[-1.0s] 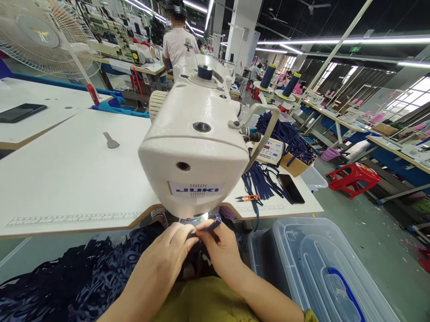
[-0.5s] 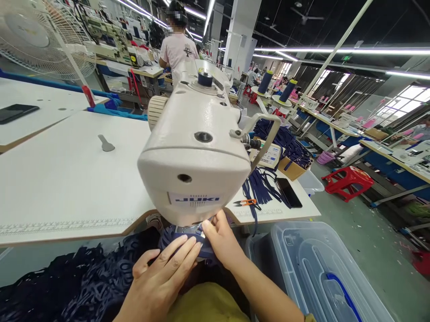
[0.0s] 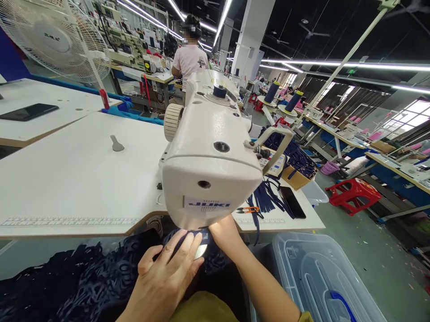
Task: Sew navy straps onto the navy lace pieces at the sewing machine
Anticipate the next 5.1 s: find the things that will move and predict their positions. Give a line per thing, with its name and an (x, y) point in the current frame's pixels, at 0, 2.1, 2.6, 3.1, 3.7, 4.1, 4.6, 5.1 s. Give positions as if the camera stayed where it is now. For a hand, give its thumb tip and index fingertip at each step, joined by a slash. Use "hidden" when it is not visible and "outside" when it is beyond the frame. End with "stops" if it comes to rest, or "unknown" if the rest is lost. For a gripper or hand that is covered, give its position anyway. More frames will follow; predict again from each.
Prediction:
navy lace piece: (202, 252) hidden (110, 288) (126, 271) stops
navy lace piece: hidden hidden hidden (211, 257) (186, 284) (196, 269) (197, 244) (200, 242)
right hand: (208, 214)/(202, 216) (210, 259)/(205, 267) (213, 259)/(215, 269) (219, 253)/(219, 251) (199, 291)/(198, 268) (208, 264)/(205, 256) (206, 240)/(212, 251) (212, 229)/(205, 223)

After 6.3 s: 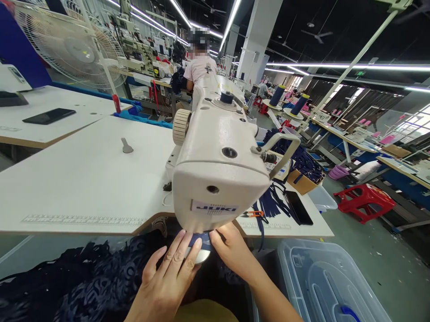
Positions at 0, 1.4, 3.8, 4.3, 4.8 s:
navy lace piece: (200, 246) (189, 266) hidden hidden (197, 262)
navy strap: (261, 228) (261, 228) (286, 220) (262, 258) (227, 218)
right hand: (213, 230)/(209, 241) (211, 241)/(209, 248) (288, 224)/(283, 231) (265, 257)/(253, 249) (220, 224)/(219, 220)

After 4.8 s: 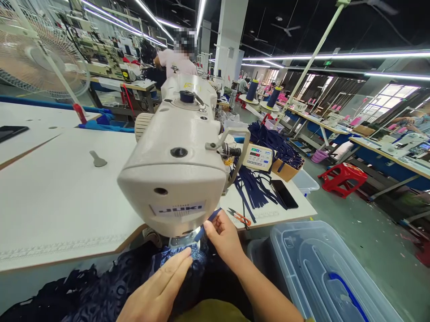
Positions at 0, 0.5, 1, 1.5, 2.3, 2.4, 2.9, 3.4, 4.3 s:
navy lace piece: (185, 267) (187, 266) (185, 257) (188, 252) (199, 257) (200, 257) (200, 257) (198, 256) (198, 254)
left hand: (171, 289)/(189, 263) (167, 290)/(187, 267) (177, 287)/(200, 265) (180, 285)/(199, 262) (193, 263)/(198, 244) (194, 263)/(197, 243) (195, 261)/(198, 242) (193, 260)/(194, 242) (190, 261)/(196, 243)
right hand: (206, 224)/(205, 220) (202, 233)/(208, 232) (197, 234)/(203, 234) (197, 235)/(203, 235) (198, 221)/(193, 226) (198, 221)/(192, 227) (198, 222)/(190, 227) (196, 223)/(182, 226) (199, 221)/(191, 223)

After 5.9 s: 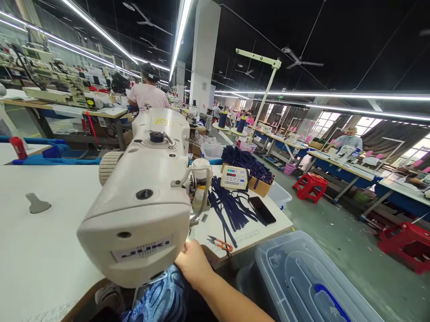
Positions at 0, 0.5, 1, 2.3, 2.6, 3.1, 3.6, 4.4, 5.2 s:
navy lace piece: (161, 300) outside outside outside outside outside outside outside (161, 319)
navy strap: hidden (209, 259) (178, 305) outside (186, 309) (181, 299) (196, 318) (185, 300) (180, 272)
right hand: (164, 248)/(161, 250) (251, 215)/(252, 219) (186, 304)/(176, 304) (170, 312)/(170, 320) outside/(173, 301) outside/(165, 321) outside outside (171, 283)/(173, 278)

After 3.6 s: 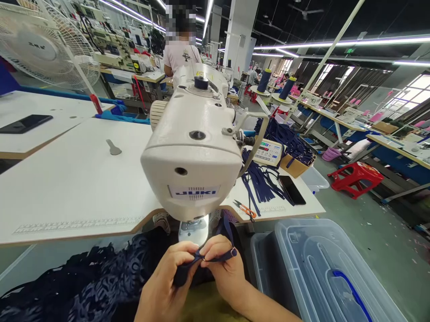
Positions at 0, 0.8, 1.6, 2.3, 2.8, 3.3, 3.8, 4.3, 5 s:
navy lace piece: (191, 273) (189, 271) (198, 246) (199, 240) (196, 258) (199, 262) (201, 261) (203, 267) (195, 249)
navy strap: (226, 255) (216, 239) (212, 219) (213, 223) (215, 226) (228, 239) (233, 247) (233, 247) (216, 219)
left hand: (193, 266)/(192, 264) (196, 262)/(188, 259) (184, 258)/(201, 246) (191, 255)/(203, 239) (200, 249)/(199, 235) (198, 256)/(202, 241) (195, 254)/(197, 253) (202, 261)/(208, 250) (193, 263)/(199, 246)
right hand: (201, 262)/(205, 261) (198, 248)/(199, 248) (205, 225)/(206, 222) (207, 223)/(209, 227) (207, 242)/(205, 240) (206, 247)/(207, 245) (210, 253)/(208, 253) (209, 256)/(209, 258) (203, 234)/(202, 226)

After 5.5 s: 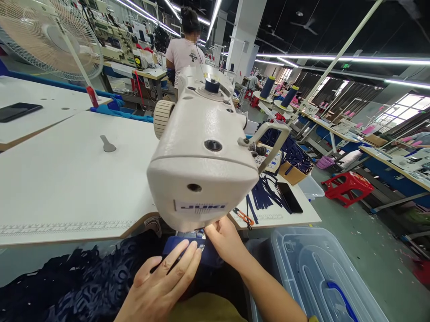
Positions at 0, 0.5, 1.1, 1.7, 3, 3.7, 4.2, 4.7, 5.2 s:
navy lace piece: (195, 250) (198, 250) (198, 246) (199, 246) (201, 286) (204, 274) (201, 268) (187, 289) (195, 259)
left hand: (171, 274)/(202, 257) (186, 261)/(201, 243) (188, 261)/(199, 256) (194, 259)/(202, 246) (165, 290)/(181, 283) (194, 278)/(192, 273) (189, 277)/(197, 262) (178, 273)/(178, 271) (178, 264)/(200, 248)
right hand: (206, 224)/(208, 227) (205, 215)/(198, 214) (201, 210)/(196, 209) (201, 211)/(196, 212) (199, 270)/(204, 272) (201, 254)/(201, 264) (202, 246)/(199, 258) (190, 274)/(182, 275) (205, 224)/(205, 223)

